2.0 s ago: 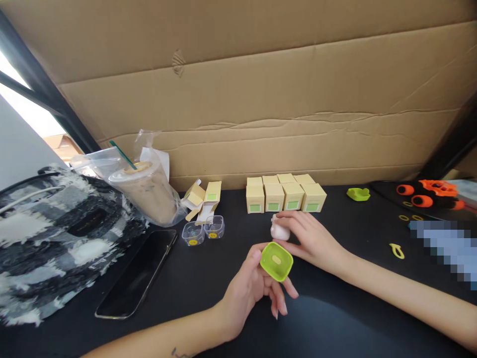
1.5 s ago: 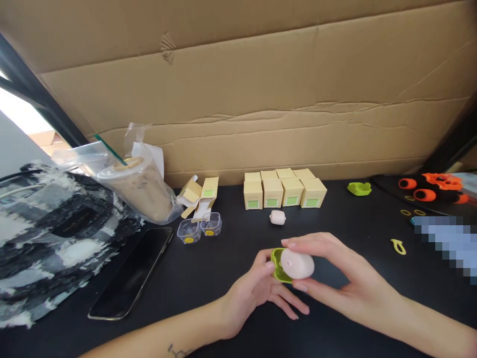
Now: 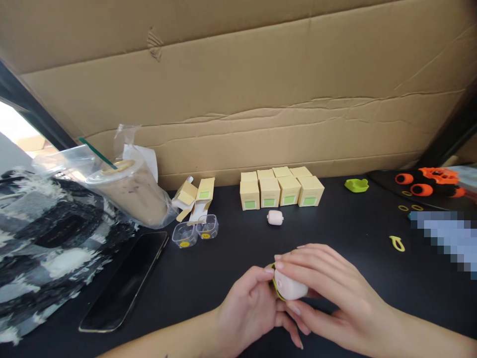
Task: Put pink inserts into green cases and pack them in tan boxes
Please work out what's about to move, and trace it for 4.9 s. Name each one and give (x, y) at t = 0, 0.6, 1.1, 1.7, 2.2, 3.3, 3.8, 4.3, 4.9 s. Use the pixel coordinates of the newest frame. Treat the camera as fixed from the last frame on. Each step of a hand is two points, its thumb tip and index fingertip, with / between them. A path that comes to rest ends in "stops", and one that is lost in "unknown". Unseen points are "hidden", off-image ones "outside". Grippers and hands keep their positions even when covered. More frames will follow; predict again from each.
green case lid: (279, 283) (286, 295) (288, 291) (284, 290) (285, 292) (274, 273) (305, 254) (300, 243) (293, 256)
pink insert: (291, 284) (291, 290) (291, 286) (294, 292) (292, 291) (275, 273) (293, 252) (290, 249) (286, 270)
clear case base: (207, 228) (207, 228) (207, 228) (207, 228) (207, 228) (207, 228) (207, 228) (221, 232) (286, 281)
left hand: (273, 270)/(309, 289) (277, 270)/(315, 293) (277, 262)/(306, 284) (288, 279)/(311, 298) (283, 272)/(305, 300) (268, 260)/(282, 267) (258, 249)/(252, 239) (227, 236)/(233, 228) (290, 300)/(274, 233)
right hand: (297, 298)/(279, 271) (292, 301)/(273, 271) (292, 297)/(266, 274) (297, 299)/(279, 294) (295, 299)/(281, 302) (293, 298)/(275, 256) (299, 271)/(300, 242) (298, 257)/(291, 229) (292, 272)/(285, 239)

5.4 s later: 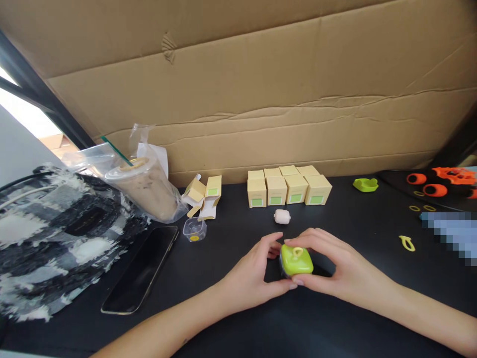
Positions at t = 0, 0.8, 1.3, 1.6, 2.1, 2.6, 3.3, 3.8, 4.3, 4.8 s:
green case lid: (297, 260) (295, 264) (313, 226) stops
clear case base: (289, 271) (290, 274) (312, 237) stops
tan box with green label: (213, 189) (213, 189) (213, 189) (228, 194) (233, 197) (259, 207) (284, 227) (282, 225) (284, 227) (287, 230)
left hand: (299, 288)/(284, 237) (297, 291)/(286, 236) (235, 200)/(230, 190) (233, 207)/(230, 203) (230, 207)/(231, 195) (249, 213)/(241, 184) (273, 250)/(272, 219) (282, 258)/(271, 223) (282, 255)/(274, 224) (286, 267)/(276, 232)
right hand: (297, 273)/(287, 249) (298, 275)/(285, 256) (313, 236)/(305, 204) (327, 218)/(338, 176) (338, 225)/(340, 202) (308, 281)/(294, 254) (314, 276)/(296, 267) (305, 276)/(301, 263) (311, 268)/(309, 272) (312, 267)/(308, 268)

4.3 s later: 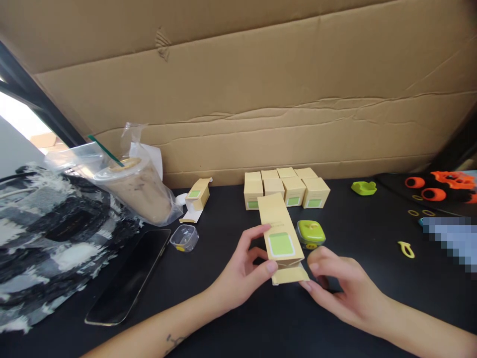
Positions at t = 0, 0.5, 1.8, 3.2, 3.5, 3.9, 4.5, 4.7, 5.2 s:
green case lid: (312, 232) (312, 232) (310, 231) (307, 268) (304, 272) (299, 270) hidden hidden hidden
clear case base: (311, 244) (311, 244) (308, 242) (300, 284) hidden hidden hidden hidden hidden
tan box with green label: (279, 235) (282, 239) (296, 284) (304, 282) (305, 283) (302, 277) (301, 270) stops
left hand: (277, 263)/(270, 230) (281, 276)/(271, 238) (280, 315)/(289, 260) (296, 303)/(282, 258) (297, 304)/(283, 259) (290, 295)/(278, 250) (289, 293)/(287, 261) (288, 293)/(277, 245) (289, 292)/(291, 257)
right hand: (308, 277)/(306, 281) (308, 276)/(305, 277) (310, 241)/(303, 215) (308, 291)/(294, 259) (308, 281)/(296, 269) (306, 275)/(317, 254) (306, 250)/(293, 247) (301, 245)/(289, 245) (298, 247)/(291, 246)

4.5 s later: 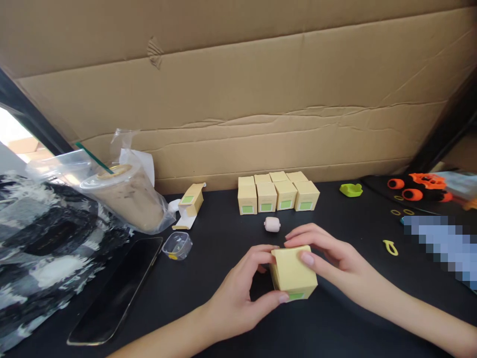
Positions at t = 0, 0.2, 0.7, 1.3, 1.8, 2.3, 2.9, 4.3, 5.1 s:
tan box with green label: (294, 273) (294, 272) (294, 275) (249, 230) (248, 217) stops
green case lid: (351, 190) (351, 190) (351, 190) (351, 190) (351, 190) (351, 190) (351, 190) (346, 198) (272, 251)
tan box with green label: (191, 200) (191, 200) (191, 200) (191, 200) (191, 200) (204, 193) (280, 253) (223, 209) (221, 214)
left hand: (284, 297)/(282, 265) (283, 297)/(271, 249) (284, 296)/(285, 261) (240, 235)/(243, 220) (223, 201)/(222, 192) (209, 195)/(202, 187) (267, 252)/(257, 218) (216, 211)/(208, 198) (271, 257)/(272, 247)
right hand: (299, 254)/(287, 251) (294, 248)/(283, 249) (291, 250)/(285, 250) (300, 239)/(291, 233) (295, 248)/(286, 243) (293, 249)/(286, 249) (293, 272)/(279, 238) (342, 202)/(346, 197) (374, 241)/(361, 232)

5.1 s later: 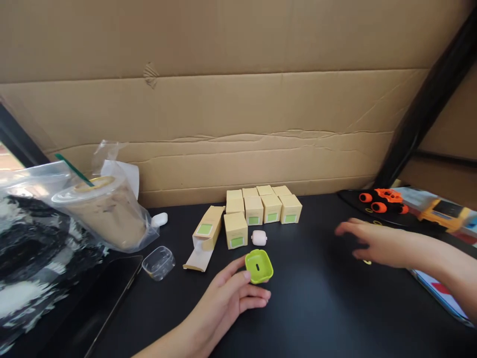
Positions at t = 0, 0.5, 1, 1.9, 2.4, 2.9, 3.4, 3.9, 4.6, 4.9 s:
green case lid: (259, 266) (261, 277) (268, 283) (272, 285) (276, 308) (281, 320) (269, 287) (268, 291) (258, 294) (260, 304)
yellow loop strap: (367, 261) (339, 251) (273, 281) (264, 297) (260, 305) (261, 308) (264, 282) (263, 289) hidden hidden
pink insert: (259, 238) (259, 238) (259, 238) (259, 238) (259, 238) (259, 238) (259, 238) (259, 239) (263, 288) (262, 294)
left hand: (257, 272)/(259, 262) (251, 269)/(268, 274) (264, 281)/(270, 274) (271, 292)/(267, 289) (258, 311)/(260, 308) (262, 323)/(256, 318) (262, 285)/(266, 270) (265, 287)/(274, 288) (249, 274)/(275, 301) (253, 282)/(277, 316)
right hand: (351, 251)/(339, 243) (341, 248)/(334, 249) (274, 281)/(272, 291) (275, 281)/(277, 296) (283, 323)/(265, 284) (291, 332)/(277, 305) (274, 300)/(262, 267) (258, 248)/(255, 233) (272, 297)/(251, 277) (268, 307)/(245, 277)

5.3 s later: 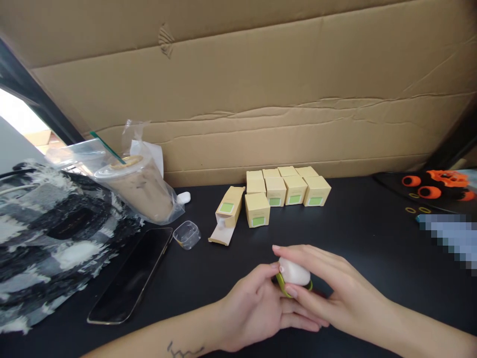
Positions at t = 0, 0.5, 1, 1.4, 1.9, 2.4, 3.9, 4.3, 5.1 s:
green case lid: (291, 284) (290, 292) (284, 290) (287, 290) (282, 271) (328, 261) (318, 226) (311, 249) (307, 257)
yellow loop strap: hidden hidden hidden hidden hidden hidden (330, 220) (317, 238) (308, 249)
pink insert: (294, 272) (294, 286) (290, 285) (291, 284) (282, 270) (328, 254) (312, 237) (305, 265) hidden
clear case base: (186, 235) (186, 235) (186, 235) (186, 235) (186, 235) (186, 235) (301, 259) (305, 268) (299, 268)
left hand: (282, 264)/(316, 290) (284, 282)/(314, 298) (279, 271)/(302, 287) (280, 268)/(305, 285) (282, 262)/(302, 265) (246, 243)/(248, 227) (315, 284)/(298, 246) (313, 286)/(299, 251) (313, 288)/(299, 251)
right hand: (295, 281)/(274, 253) (304, 297)/(268, 279) (302, 295)/(265, 273) (300, 294)/(265, 271) (295, 293)/(276, 249) (343, 280)/(320, 246) (321, 232)/(309, 217) (312, 262)/(300, 235) (311, 273)/(296, 247)

